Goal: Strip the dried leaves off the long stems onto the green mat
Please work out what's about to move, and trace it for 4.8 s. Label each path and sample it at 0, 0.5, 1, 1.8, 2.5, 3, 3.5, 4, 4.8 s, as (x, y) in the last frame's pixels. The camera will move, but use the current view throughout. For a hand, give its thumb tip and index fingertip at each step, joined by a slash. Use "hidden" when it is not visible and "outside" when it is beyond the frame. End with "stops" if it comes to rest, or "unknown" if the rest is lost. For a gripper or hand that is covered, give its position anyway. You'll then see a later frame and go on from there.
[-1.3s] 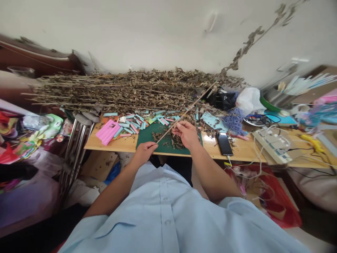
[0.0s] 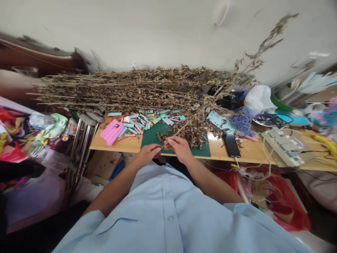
long dried leafy stem: (208, 105) (215, 104) (210, 106) (199, 98) (194, 107) (202, 97) (204, 104) (196, 100) (200, 100)
left hand: (160, 149)/(161, 151) (165, 147)/(163, 151) (164, 146)/(163, 151) (161, 145)/(161, 149) (159, 148)/(159, 153) (158, 150)/(156, 153) (159, 152)/(157, 155) (157, 152)/(156, 157) (156, 154)/(155, 157)
right hand: (169, 140)/(167, 140) (180, 134)/(178, 133) (185, 128)/(185, 131) (186, 125)/(184, 125) (181, 124)/(181, 124) (194, 119)/(191, 118) (185, 124)/(185, 123) (194, 117)/(192, 112) (191, 118)/(190, 116)

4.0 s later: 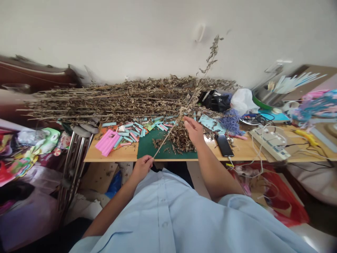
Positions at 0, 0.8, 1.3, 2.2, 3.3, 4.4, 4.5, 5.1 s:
long dried leafy stem: (186, 105) (189, 105) (187, 107) (190, 102) (196, 98) (185, 103) (185, 104) (184, 111)
left hand: (153, 159)/(153, 163) (153, 160)/(152, 164) (155, 159)/(155, 160) (156, 157)/(156, 156) (158, 155)/(157, 154) (151, 158)/(151, 158) (151, 159)/(151, 158) (152, 160)/(153, 160)
right hand: (186, 122)/(184, 117) (184, 122)/(182, 121) (170, 130)/(170, 133) (177, 127)/(176, 124) (183, 119)/(182, 118) (186, 120)/(185, 121) (186, 122)/(186, 122) (178, 120)/(177, 118)

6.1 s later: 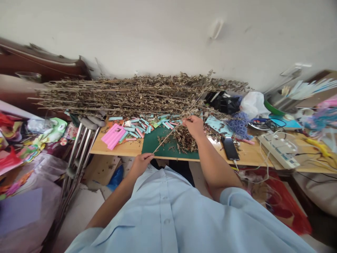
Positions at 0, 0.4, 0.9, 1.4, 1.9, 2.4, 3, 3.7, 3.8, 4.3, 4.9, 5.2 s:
long dried leafy stem: (187, 112) (172, 110) (171, 109) (175, 109) (177, 108) (178, 108) (176, 107) (198, 113) (198, 107) (174, 98) (166, 101) (170, 106)
left hand: (154, 156)/(155, 157) (146, 158)/(147, 159) (145, 159)/(145, 158) (148, 158)/(147, 157) (148, 159)/(147, 158) (149, 160)/(148, 159) (148, 159)/(147, 157) (150, 155)/(152, 153) (152, 153)/(153, 151) (146, 154)/(147, 152) (138, 161)/(141, 160) (141, 163)/(143, 164)
right hand: (183, 121)/(184, 121) (185, 120)/(185, 120) (174, 135)/(174, 129) (181, 134)/(181, 128) (212, 124)/(209, 120) (210, 131)/(208, 130) (219, 123)/(218, 120) (184, 120)/(183, 117) (183, 123)/(181, 121) (172, 135)/(170, 135) (173, 132)/(171, 131) (165, 134)/(165, 127)

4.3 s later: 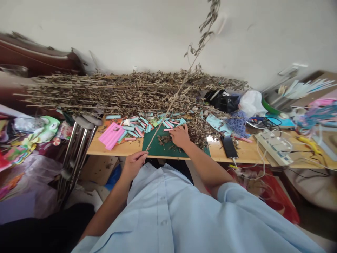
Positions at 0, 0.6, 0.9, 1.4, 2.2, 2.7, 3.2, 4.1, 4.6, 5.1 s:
long dried leafy stem: (176, 97) (166, 99) (170, 104) (189, 111) (189, 126) (185, 123) (176, 110) (187, 118) (182, 117) (188, 121)
left hand: (147, 155)/(148, 153) (139, 162)/(141, 160) (141, 163)/(144, 165) (154, 164)/(153, 165) (154, 167)/(154, 168) (149, 168)/(149, 172) (147, 168)/(146, 170) (150, 170)/(149, 171) (149, 169)/(148, 171) (150, 169)/(151, 173)
right hand: (172, 135)/(170, 134) (173, 131)/(171, 130) (166, 134)/(166, 126) (181, 128)/(187, 118) (189, 127)/(191, 126) (190, 122)/(193, 122) (190, 124)/(190, 123) (192, 118)/(192, 118) (197, 120)/(196, 119) (192, 121)/(191, 117)

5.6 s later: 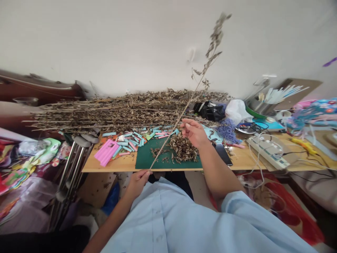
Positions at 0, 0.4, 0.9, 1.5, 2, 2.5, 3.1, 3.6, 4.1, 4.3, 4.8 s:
long dried leafy stem: (183, 113) (161, 109) (163, 107) (153, 118) (173, 135) (168, 141) (155, 154) (158, 152) (160, 146) stops
left hand: (149, 171)/(151, 174) (140, 167)/(143, 169) (141, 162)/(144, 164) (141, 173)/(144, 177) (141, 187)/(141, 194) (146, 175)/(149, 173) (148, 170)/(149, 175) (149, 173)/(151, 176) (151, 170)/(151, 175) stops
right hand: (187, 125)/(184, 121) (183, 130)/(182, 126) (178, 132)/(176, 128) (174, 131)/(171, 129) (172, 135)/(169, 134) (170, 134)/(166, 139) (152, 155)/(149, 159) (159, 149)/(160, 150) (172, 136)/(174, 140) (177, 135)/(177, 132) (167, 138)/(170, 139)

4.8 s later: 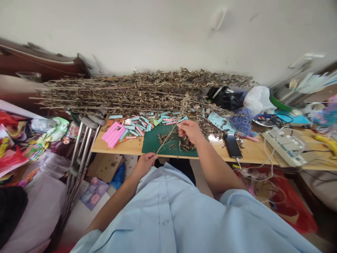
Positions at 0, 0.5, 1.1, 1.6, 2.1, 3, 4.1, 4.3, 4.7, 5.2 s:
long dried leafy stem: (171, 133) (168, 132) (168, 134) (166, 132) (170, 136) (172, 138) (172, 137) (173, 137) (173, 137) (175, 143)
left hand: (158, 156)/(157, 161) (158, 157)/(157, 159) (157, 158)/(156, 159) (155, 158)/(154, 162) (157, 160)/(156, 162) (157, 163)/(158, 166) (157, 163)/(157, 167) (157, 164)/(157, 168) (157, 164)/(157, 169) (158, 167)/(156, 173)
right hand: (177, 124)/(179, 126) (185, 120)/(183, 119) (176, 126)/(179, 129) (189, 120)/(190, 119) (177, 124)/(179, 126) (181, 121)/(180, 117) (192, 113)/(193, 112) (193, 109)/(189, 113) (185, 114)/(189, 118) (192, 110)/(199, 114)

